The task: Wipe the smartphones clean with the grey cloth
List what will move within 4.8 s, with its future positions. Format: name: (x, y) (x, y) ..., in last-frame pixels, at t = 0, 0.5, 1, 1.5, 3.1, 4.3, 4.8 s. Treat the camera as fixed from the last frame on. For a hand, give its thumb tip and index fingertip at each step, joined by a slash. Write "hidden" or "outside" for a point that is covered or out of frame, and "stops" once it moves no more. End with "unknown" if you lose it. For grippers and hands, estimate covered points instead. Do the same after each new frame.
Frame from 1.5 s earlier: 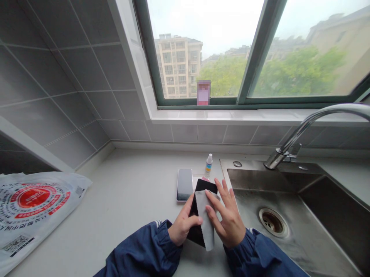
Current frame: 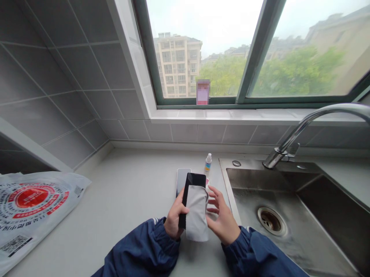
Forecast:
white smartphone: (193, 202) (192, 201) (194, 203) (205, 219) hidden (195, 211) (205, 220)
grey cloth: (197, 213) (197, 212) (195, 211) (204, 215) (192, 222) (192, 223) (210, 206)
left hand: (188, 210)/(193, 184) (187, 209)/(191, 184) (185, 198)/(195, 187) (186, 203)/(208, 200) unknown
right hand: (203, 213)/(209, 188) (222, 192)/(221, 185) (201, 227)/(190, 212) (191, 241)/(188, 204) (187, 269)/(180, 221) (186, 266)/(179, 221) (203, 217)/(199, 193)

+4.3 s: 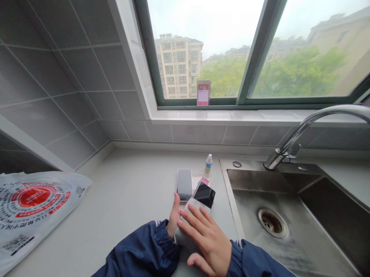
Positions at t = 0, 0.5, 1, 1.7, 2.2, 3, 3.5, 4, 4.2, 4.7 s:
white smartphone: (195, 212) (206, 221) (200, 212) (192, 201) (196, 193) (190, 202) (179, 188) (190, 197) (195, 204) (195, 205)
grey cloth: (192, 224) (210, 207) (202, 208) (196, 214) (209, 221) (213, 231) (211, 222) (224, 198) (212, 210) (195, 219)
left hand: (179, 193)/(201, 209) (186, 198)/(211, 202) unknown
right hand: (185, 267)/(179, 222) (203, 218)/(199, 194) (199, 235)/(194, 200) (201, 226)/(190, 210) (210, 216)/(204, 200) (209, 199)/(198, 198) (210, 197)/(200, 198) (236, 190)/(225, 180) (214, 220)/(204, 196) (195, 239)/(187, 212)

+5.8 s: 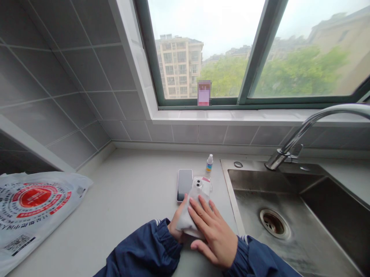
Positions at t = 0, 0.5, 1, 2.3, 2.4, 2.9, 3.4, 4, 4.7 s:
white smartphone: (197, 209) (195, 205) (202, 219) (203, 219) (203, 219) (204, 224) (201, 216) (203, 223) (200, 215)
grey cloth: (193, 213) (193, 213) (204, 203) (203, 208) (202, 206) (206, 206) (199, 218) (208, 206) (197, 205)
left hand: (189, 195)/(209, 199) (185, 191)/(208, 198) (190, 197)/(216, 204) (188, 197)/(213, 202) (189, 198)/(213, 203) (190, 197)/(220, 214) (188, 195)/(211, 202) (189, 198)/(218, 212) unknown
right hand: (191, 246)/(189, 209) (192, 245)/(188, 211) (199, 221)/(201, 195) (199, 229)/(197, 199) (198, 231)/(195, 201) (202, 223)/(199, 197) (193, 251)/(187, 213) (204, 216)/(204, 192) (203, 223)/(199, 199)

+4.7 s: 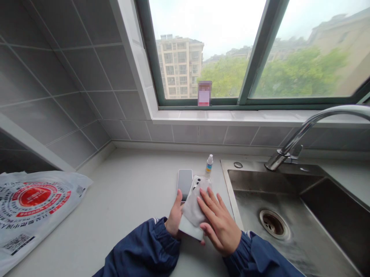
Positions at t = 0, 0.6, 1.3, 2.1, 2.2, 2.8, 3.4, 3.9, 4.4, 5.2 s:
white smartphone: (199, 215) (196, 208) (192, 203) (194, 207) (194, 207) (202, 220) (202, 221) (199, 220) (202, 225) (191, 204)
grey cloth: (197, 205) (195, 221) (195, 218) (193, 216) (194, 215) (203, 214) (208, 206) (213, 208) (210, 208) (196, 211)
right hand: (202, 223)/(199, 199) (191, 262)/(183, 221) (196, 245)/(187, 222) (188, 250)/(183, 217) (189, 246)/(184, 215) (194, 232)/(194, 203) (208, 214)/(209, 191) (223, 202)/(218, 189) (216, 209)/(212, 190) (201, 221)/(193, 205)

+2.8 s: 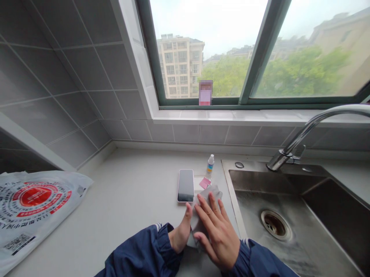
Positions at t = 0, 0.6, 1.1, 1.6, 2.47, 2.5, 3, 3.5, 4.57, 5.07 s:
white smartphone: (204, 221) (204, 222) (201, 221) (204, 226) (192, 205) (192, 205) (190, 203) (193, 209) (189, 203) (194, 213)
grey cloth: (205, 215) (210, 207) (215, 209) (212, 210) (198, 212) (197, 212) (192, 215) (195, 217) (195, 214) (196, 220)
left hand: (190, 203)/(210, 200) (197, 213)/(217, 235) (188, 201)/(217, 215) (195, 206)/(218, 231) (182, 190)/(205, 191) (181, 190)/(205, 191) (180, 189)/(203, 195) (184, 194)/(206, 201) (179, 191)/(201, 192) (186, 198)/(210, 203)
right hand: (195, 233)/(195, 204) (210, 216)/(210, 192) (225, 204)/(219, 190) (218, 210)/(213, 190) (202, 223)/(194, 206) (202, 224)/(193, 207) (199, 230)/(190, 217) (192, 241)/(186, 222) (197, 231)/(191, 214) (191, 246)/(186, 223)

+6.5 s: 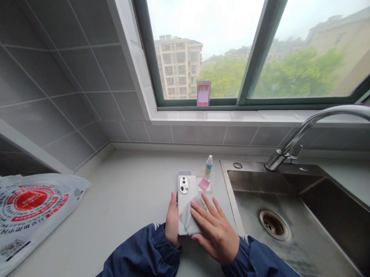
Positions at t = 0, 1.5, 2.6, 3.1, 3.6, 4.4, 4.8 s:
white smartphone: (188, 205) (201, 226) (195, 212) (199, 222) (201, 229) (189, 206) (187, 202)
grey cloth: (194, 214) (205, 218) (196, 215) (202, 207) (206, 216) (193, 212) (195, 219)
left hand: (178, 193)/(200, 190) (194, 207)/(211, 202) (183, 197)/(207, 202) (190, 202)/(209, 199) (197, 211)/(213, 207) (179, 192)/(202, 196) (175, 191)/(198, 193)
right hand: (196, 234)/(191, 211) (205, 222)/(200, 199) (194, 245)/(189, 213) (201, 225)/(200, 199) (201, 226)/(198, 200) (198, 233)/(188, 219) (204, 236)/(200, 241)

